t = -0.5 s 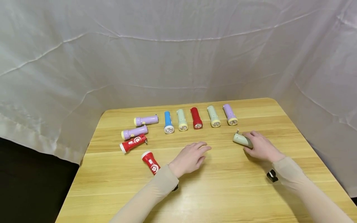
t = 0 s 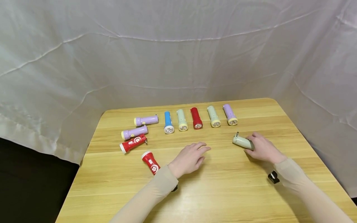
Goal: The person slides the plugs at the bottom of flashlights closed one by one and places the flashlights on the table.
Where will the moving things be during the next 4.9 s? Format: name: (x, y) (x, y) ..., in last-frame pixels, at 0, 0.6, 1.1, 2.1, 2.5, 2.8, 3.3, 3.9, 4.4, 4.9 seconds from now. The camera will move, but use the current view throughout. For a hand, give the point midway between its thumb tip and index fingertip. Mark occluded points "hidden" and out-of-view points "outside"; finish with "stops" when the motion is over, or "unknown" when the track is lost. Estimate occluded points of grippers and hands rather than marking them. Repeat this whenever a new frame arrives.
pale green flashlight: (245, 143) (241, 146) (230, 145) (214, 149) (213, 150) (212, 151) (213, 147) stops
left hand: (208, 153) (206, 153) (204, 152) (204, 144) (203, 146) (201, 149) (195, 140) (200, 138) (201, 139) (202, 141)
right hand: (247, 145) (242, 147) (230, 147) (214, 151) (212, 152) (212, 151) stops

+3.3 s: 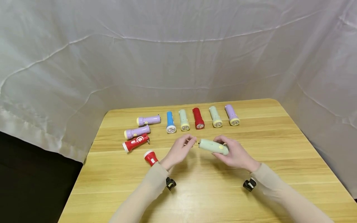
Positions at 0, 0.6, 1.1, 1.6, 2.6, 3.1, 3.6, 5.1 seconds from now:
left hand: (197, 140) (202, 138) (202, 138) (204, 140) (204, 144) (204, 144) (204, 143) (201, 139)

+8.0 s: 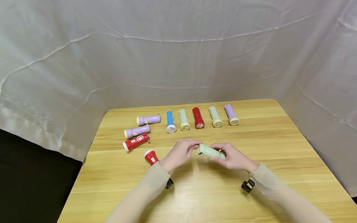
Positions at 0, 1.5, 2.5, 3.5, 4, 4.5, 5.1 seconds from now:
pale green flashlight: (213, 153) (227, 149) (241, 142) (241, 143) (242, 142) stops
right hand: (210, 155) (226, 150) (240, 142) (242, 143) (242, 142) (244, 140) (233, 138)

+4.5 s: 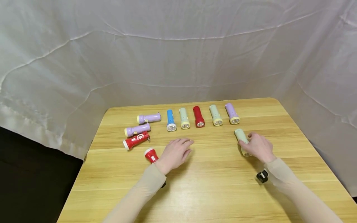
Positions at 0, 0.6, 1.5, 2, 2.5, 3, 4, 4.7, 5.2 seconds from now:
red flashlight with white logo: (155, 161) (155, 161) (155, 161) (157, 163) (157, 164) (157, 165) (170, 155) (183, 151) (189, 150)
left hand: (193, 146) (170, 147) (159, 160) (158, 163) (157, 162) (158, 165) (173, 156) (188, 153) (192, 154)
right hand: (244, 139) (233, 137) (212, 148) (211, 150) (211, 150) (211, 151) (208, 148) (204, 137) (201, 139)

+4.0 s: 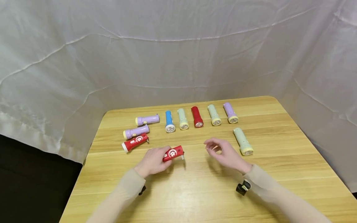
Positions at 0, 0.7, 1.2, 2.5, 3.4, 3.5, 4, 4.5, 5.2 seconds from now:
red flashlight with white logo: (168, 155) (182, 151) (187, 150) (188, 150) stops
left hand: (172, 157) (187, 154) (191, 154) (194, 152) (195, 154) (195, 154) (195, 155) (195, 154) (194, 153)
right hand: (207, 148) (202, 137) (200, 139) stops

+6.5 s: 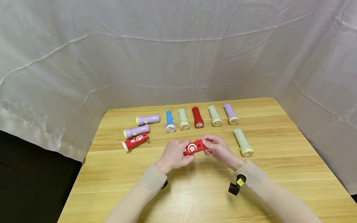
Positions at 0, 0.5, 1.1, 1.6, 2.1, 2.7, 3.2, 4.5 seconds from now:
red flashlight with white logo: (190, 149) (190, 149) (192, 150) (193, 149) (196, 149) (199, 149) (204, 151) (220, 151)
left hand: (193, 152) (193, 152) (195, 154) (195, 153) (199, 153) (203, 152) (208, 152) (224, 154)
right hand: (201, 141) (201, 142) (204, 146) (204, 142) (206, 140) (209, 140) (213, 141) (224, 132)

